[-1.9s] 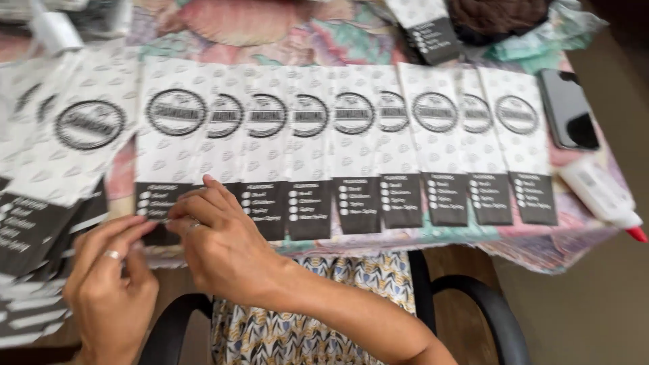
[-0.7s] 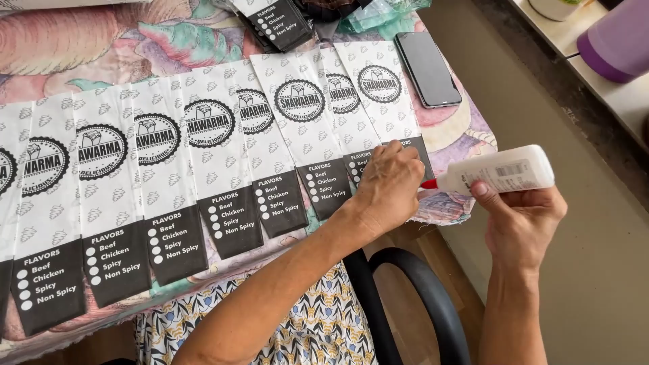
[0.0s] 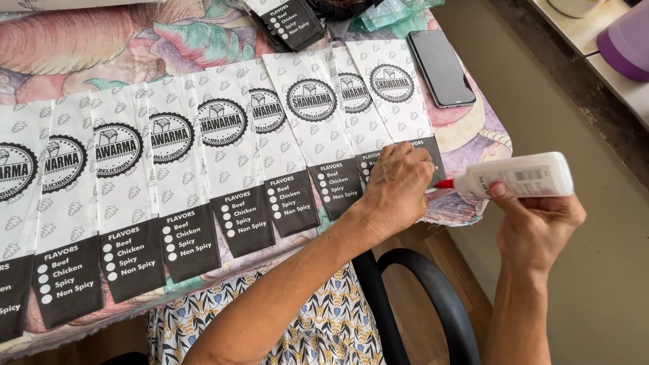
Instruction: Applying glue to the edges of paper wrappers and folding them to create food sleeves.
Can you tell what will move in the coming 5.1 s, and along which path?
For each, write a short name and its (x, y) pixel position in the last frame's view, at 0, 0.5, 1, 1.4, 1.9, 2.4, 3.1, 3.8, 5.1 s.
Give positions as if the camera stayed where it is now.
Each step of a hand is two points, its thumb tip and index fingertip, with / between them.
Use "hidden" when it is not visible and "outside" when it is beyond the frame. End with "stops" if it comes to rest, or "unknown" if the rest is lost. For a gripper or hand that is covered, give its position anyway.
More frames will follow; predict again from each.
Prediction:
white glue bottle with red tip: (512, 176) (512, 179) (504, 181) (519, 180) (542, 183) (475, 186) (447, 192) (449, 191) (422, 199)
left hand: (419, 191)/(422, 186) (438, 199)/(423, 179) (438, 192)/(421, 185) (453, 201)/(421, 182) (451, 199)/(427, 175) (382, 203)/(375, 204) (379, 209)/(378, 199) (369, 192)/(378, 195) (350, 226)/(347, 206)
right hand: (490, 184)/(510, 181) (495, 186)/(514, 180) (487, 187)/(507, 182) (500, 185)/(520, 179) (522, 183)/(539, 185) (456, 197)/(481, 179) (431, 203)/(452, 196) (431, 203)/(453, 202) (402, 214)/(423, 198)

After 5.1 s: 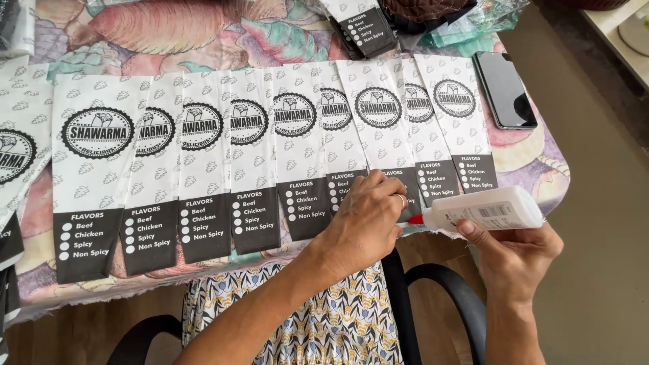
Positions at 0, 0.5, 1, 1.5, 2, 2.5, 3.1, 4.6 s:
white glue bottle with red tip: (483, 211) (494, 214) (514, 214) (487, 214) (492, 211) (449, 207) (447, 207) (379, 210)
left hand: (400, 229)/(400, 209) (389, 228)/(400, 207) (404, 217)/(401, 207) (380, 209)/(398, 210) (385, 207)/(403, 206) (359, 234)/(354, 216) (360, 235)/(357, 209) (304, 247)/(310, 215)
right hand: (457, 224)/(480, 212) (471, 224)/(495, 213) (491, 222)/(518, 213) (465, 223)/(488, 214) (472, 221)/(495, 213) (431, 220)/(453, 220) (429, 219)/(450, 211) (362, 229)/(380, 220)

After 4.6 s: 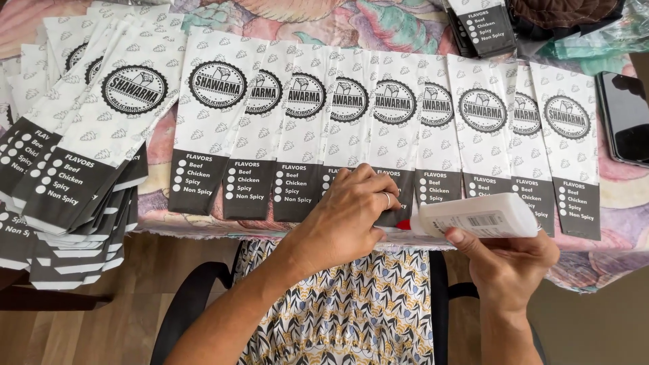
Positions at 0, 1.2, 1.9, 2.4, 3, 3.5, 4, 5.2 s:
white glue bottle with red tip: (474, 217) (455, 220) (485, 217) (414, 214) (435, 217) (413, 215) (443, 212) (434, 215)
left hand: (383, 236)/(396, 206) (372, 218)/(397, 208) (366, 200)/(381, 202) (332, 234)/(347, 210) (343, 225)/(347, 211) (328, 216)/(346, 210) (322, 209)/(344, 207) (307, 224)/(335, 178)
right hand: (449, 232)/(471, 227) (435, 234)/(455, 227) (462, 230)/(486, 225) (391, 230)/(411, 225) (414, 233)/(441, 231) (390, 229)/(413, 219) (425, 225)/(448, 228) (415, 226)/(436, 227)

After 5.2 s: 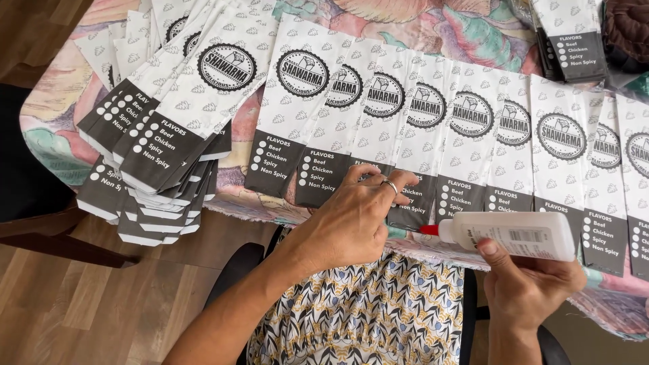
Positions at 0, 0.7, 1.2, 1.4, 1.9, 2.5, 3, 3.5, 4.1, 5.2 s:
white glue bottle with red tip: (505, 234) (444, 211) (457, 212) (437, 208) (465, 213) (454, 214) (434, 211) (418, 198) (376, 191) (380, 196)
left hand: (375, 222)/(415, 182) (353, 221)/(369, 174) (346, 222)/(365, 172) (349, 224)/(367, 171) (352, 209)/(362, 170) (334, 201)/(362, 167) (333, 208)/(364, 170) (312, 199)/(320, 142) (302, 219)/(311, 148) (290, 199)/(311, 148)
right hand: (482, 243)/(505, 246) (422, 225)/(446, 218) (434, 228)/(458, 229) (416, 224)/(435, 219) (442, 226)/(473, 243) (428, 225)/(447, 227) (412, 223)/(433, 211) (395, 209)/(416, 202) (356, 206)/(375, 195) (360, 206)/(379, 202)

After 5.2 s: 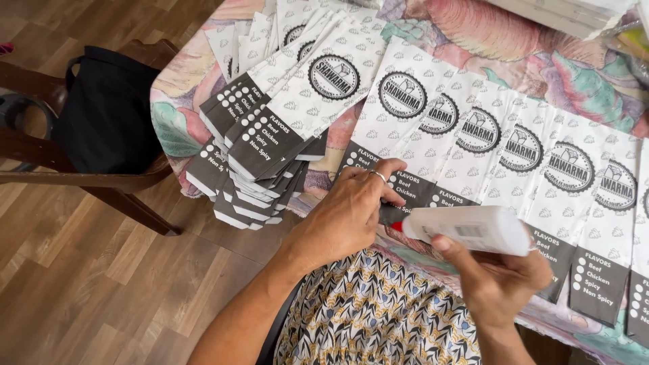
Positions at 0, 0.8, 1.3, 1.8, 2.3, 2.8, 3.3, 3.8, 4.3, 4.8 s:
white glue bottle with red tip: (465, 229) (458, 213) (375, 176) (393, 187) (425, 198) (405, 196) (384, 179) (577, 232) outside outside
left hand: (371, 212)/(407, 168) (349, 187)/(359, 140) (325, 206)/(347, 141) (332, 206)/(345, 140) (337, 197)/(351, 141) (333, 194)/(347, 139) (320, 189)/(348, 140) (332, 186)/(367, 150) (594, 272)/outside outside
right hand: (441, 234)/(462, 235) (436, 219)/(459, 221) (362, 191)/(389, 172) (383, 200)/(405, 177) (410, 205)/(437, 201) (390, 208)/(414, 190) (365, 193)/(391, 176) (562, 248)/(569, 263) outside outside

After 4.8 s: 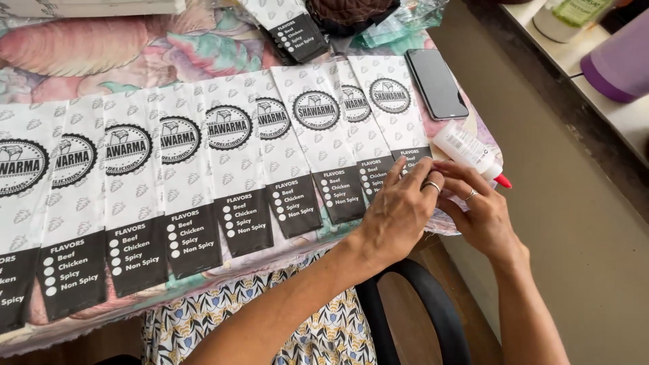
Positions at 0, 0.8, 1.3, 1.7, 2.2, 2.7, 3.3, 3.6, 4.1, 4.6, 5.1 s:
shawarma paper wrapper: (365, 131) (365, 131) (365, 131) (365, 131) (365, 131) (365, 131) (365, 131) (365, 131) (357, 137) (356, 138) (350, 142)
left hand: (418, 200)/(439, 189) (411, 197)/(408, 196) (411, 194)/(410, 179) (419, 185)/(416, 171) (441, 191)/(430, 170) (349, 234)/(336, 219) (376, 216)/(376, 210) (377, 209)/(374, 209) (374, 208)/(368, 202) (380, 205)/(373, 189) (334, 233)/(336, 215)
right hand: (431, 194)/(429, 182) (429, 183)/(435, 188) (428, 178)/(438, 171) (420, 182)/(431, 168) (448, 180)/(455, 154) (462, 231)/(473, 195) (393, 208)/(393, 207) (396, 198)/(398, 201) (377, 198)/(394, 188) (390, 194)/(393, 188) (350, 227)/(345, 218)

